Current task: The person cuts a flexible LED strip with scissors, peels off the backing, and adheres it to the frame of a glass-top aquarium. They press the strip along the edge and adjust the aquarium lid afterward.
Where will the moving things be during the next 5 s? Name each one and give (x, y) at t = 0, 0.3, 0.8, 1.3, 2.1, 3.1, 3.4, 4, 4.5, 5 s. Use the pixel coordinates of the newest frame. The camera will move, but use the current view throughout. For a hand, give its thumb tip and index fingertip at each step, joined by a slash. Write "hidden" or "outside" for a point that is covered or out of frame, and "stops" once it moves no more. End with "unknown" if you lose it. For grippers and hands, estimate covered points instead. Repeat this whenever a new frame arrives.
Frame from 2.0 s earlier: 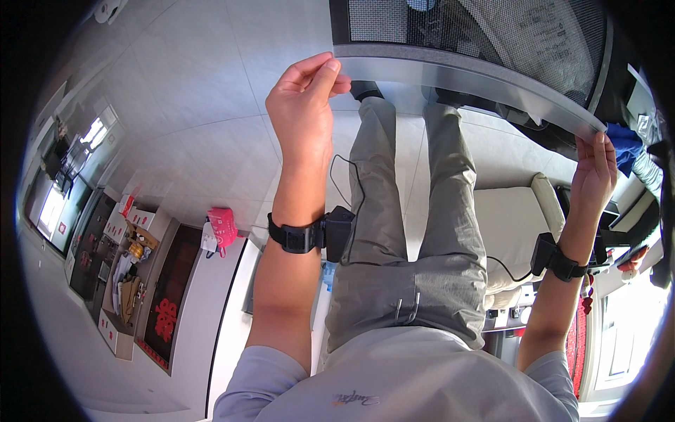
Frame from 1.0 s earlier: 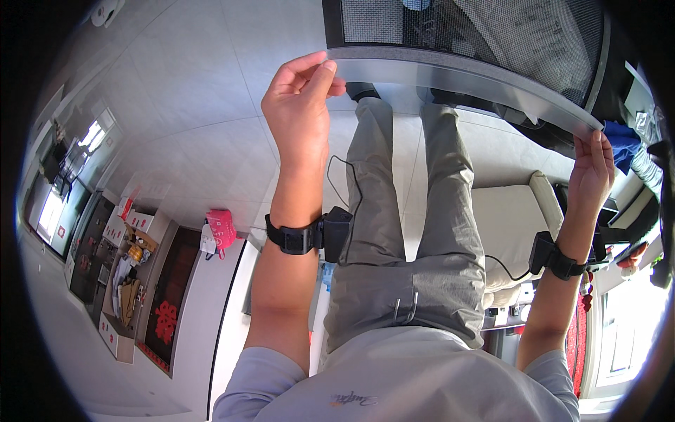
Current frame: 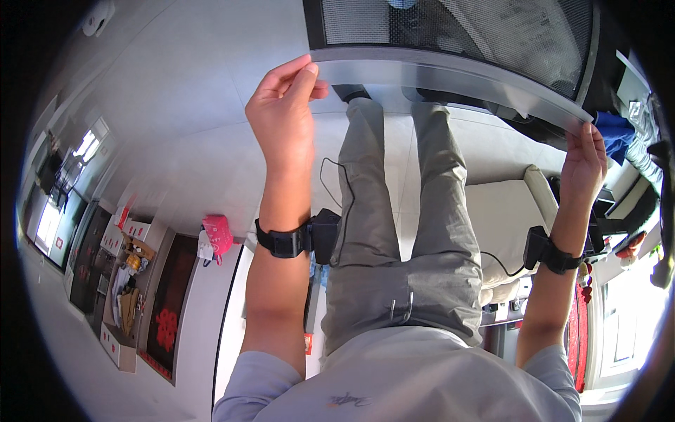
left hand: (311, 67)/(308, 59) (309, 68)/(306, 60) (297, 70)/(292, 62) (293, 71)/(289, 65) (294, 72)/(290, 65) (293, 71)/(289, 65) (293, 71)/(289, 65) (294, 71)/(289, 64) (296, 69)/(292, 60) (305, 56)/(304, 58)
right hand: (592, 129)/(585, 121) (589, 129)/(583, 121) (578, 121)/(573, 115) (576, 115)/(571, 111) (575, 115)/(570, 112) (575, 116)/(570, 112) (576, 116)/(571, 113) (578, 115)/(573, 112) (579, 121)/(580, 119) (579, 113)/(575, 111)

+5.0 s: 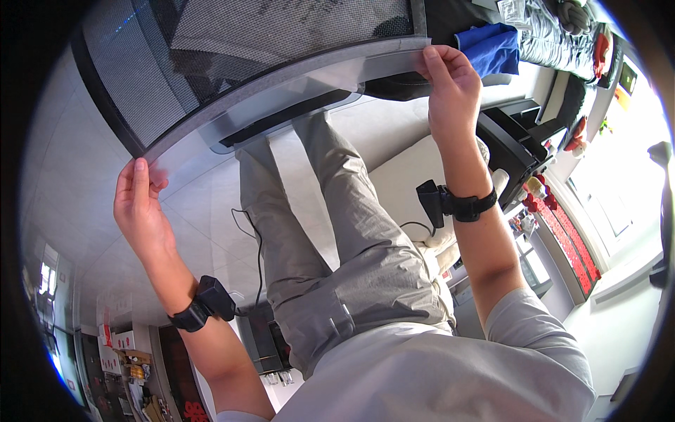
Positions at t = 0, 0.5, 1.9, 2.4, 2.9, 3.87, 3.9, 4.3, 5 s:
long translucent strip with gray edge: (274, 87) (274, 86) (272, 100) (286, 92) (281, 88) (279, 92) (279, 92) (276, 87) (272, 91)
left hand: (138, 161)/(143, 158) (136, 164)/(141, 160) (139, 167)/(146, 157) (138, 165)/(153, 145) (173, 136)/(138, 136) (195, 114)/(135, 127) (195, 114)/(135, 127) (192, 116)/(138, 127) (186, 118)/(109, 148)
right hand: (428, 49)/(425, 49) (431, 46)/(426, 47) (430, 41)/(424, 33) (447, 39)/(438, 31) (362, 60)/(450, 16) (259, 88)/(373, 2) (279, 79)/(396, 4) (388, 42)/(418, 23) (371, 51)/(401, 16)

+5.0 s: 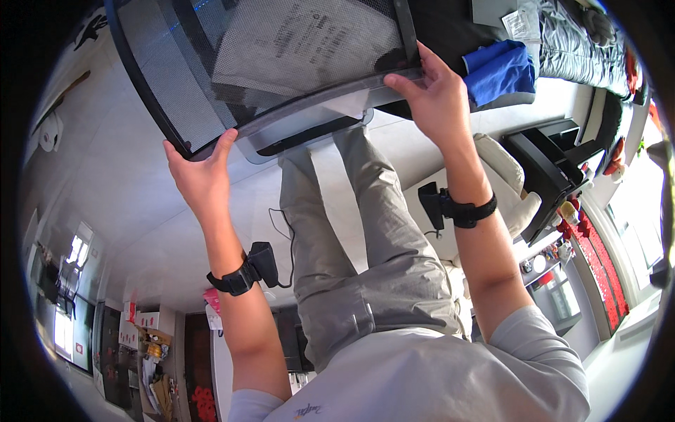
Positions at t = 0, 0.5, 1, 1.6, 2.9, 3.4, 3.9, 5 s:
black-framed mesh aquarium lid: (258, 37) (258, 37) (258, 37) (258, 37) (258, 37) (258, 37) (258, 37) outside
left hand: (233, 129)/(165, 145) (279, 119)/(173, 123) (272, 118)/(163, 124) (203, 148)/(198, 134) (207, 143)/(207, 132) (267, 122)/(179, 122) (273, 121)/(176, 118) (197, 152)/(198, 133)
right hand: (384, 78)/(411, 43) (408, 65)/(405, 45) (418, 64)/(413, 46) (433, 62)/(427, 46) (421, 61)/(418, 54) (285, 110)/(348, 32) (286, 109)/(332, 35) (429, 71)/(421, 59)

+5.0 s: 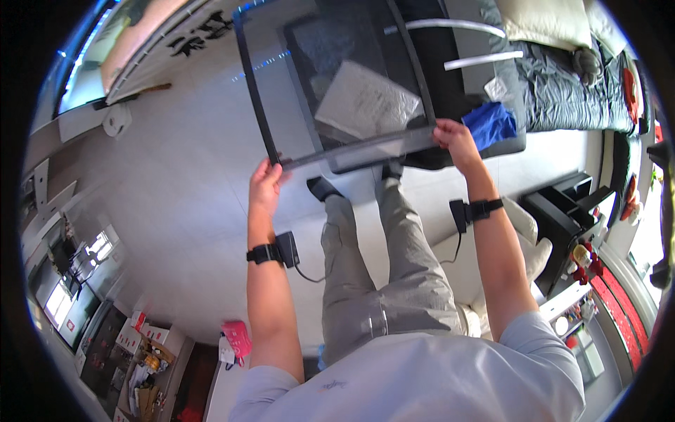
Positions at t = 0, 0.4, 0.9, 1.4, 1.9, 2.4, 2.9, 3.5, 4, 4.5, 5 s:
black-framed mesh aquarium lid: (332, 63) (326, 60) (203, 82) (101, 262) hidden hidden hidden hidden hidden hidden hidden
long translucent strip with gray edge: (361, 151) (363, 183) (367, 278) (262, 341) hidden hidden hidden hidden hidden hidden hidden
left hand: (278, 165)/(280, 155) (265, 202)/(266, 184) (235, 343)/(224, 324) (166, 390)/(169, 378) (117, 394)/(106, 375) (56, 295)/(49, 261) (47, 178)/(55, 168) unknown
right hand: (435, 130)/(431, 123) (447, 153)/(443, 146) (486, 184)/(477, 185) (416, 195)/(384, 191) (116, 382)/(106, 357) (33, 228)/(34, 216) unknown

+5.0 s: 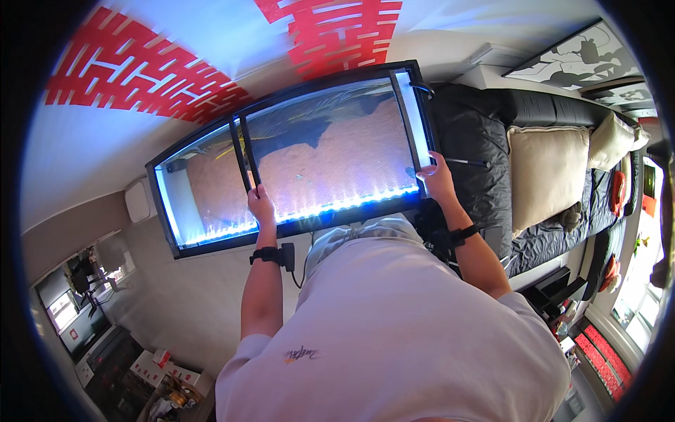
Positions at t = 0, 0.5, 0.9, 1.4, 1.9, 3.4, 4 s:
left hand: (260, 184)/(260, 190) (262, 185)/(263, 191) (263, 183)/(264, 189) (267, 179)/(267, 186) (264, 178)/(264, 184) (269, 185)/(259, 173) (269, 184)/(257, 173)

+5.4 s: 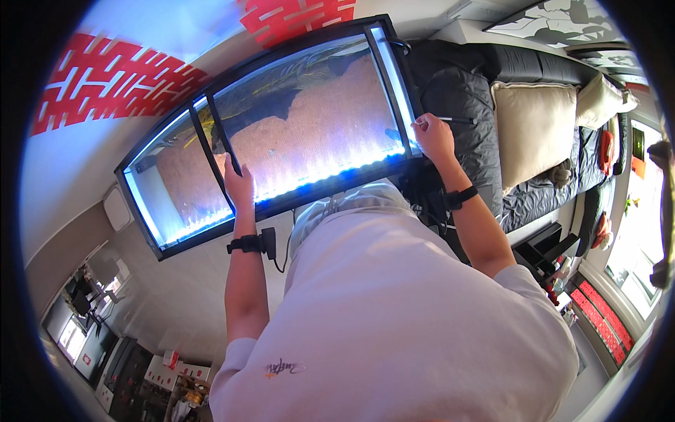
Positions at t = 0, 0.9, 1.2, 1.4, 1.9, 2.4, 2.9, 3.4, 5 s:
left hand: (244, 165)/(228, 155) (242, 164)/(225, 154) (238, 166)/(226, 160) (237, 168)/(226, 160) (247, 179)/(259, 149) (239, 183)/(250, 155) unknown
right hand: (414, 125)/(419, 123) (423, 130)/(424, 129) (420, 134)/(422, 132) (419, 136)/(421, 133) (420, 140)/(422, 132) (421, 144)/(420, 131) (415, 149)/(409, 138) (432, 136)/(429, 132) (412, 106)/(412, 105)

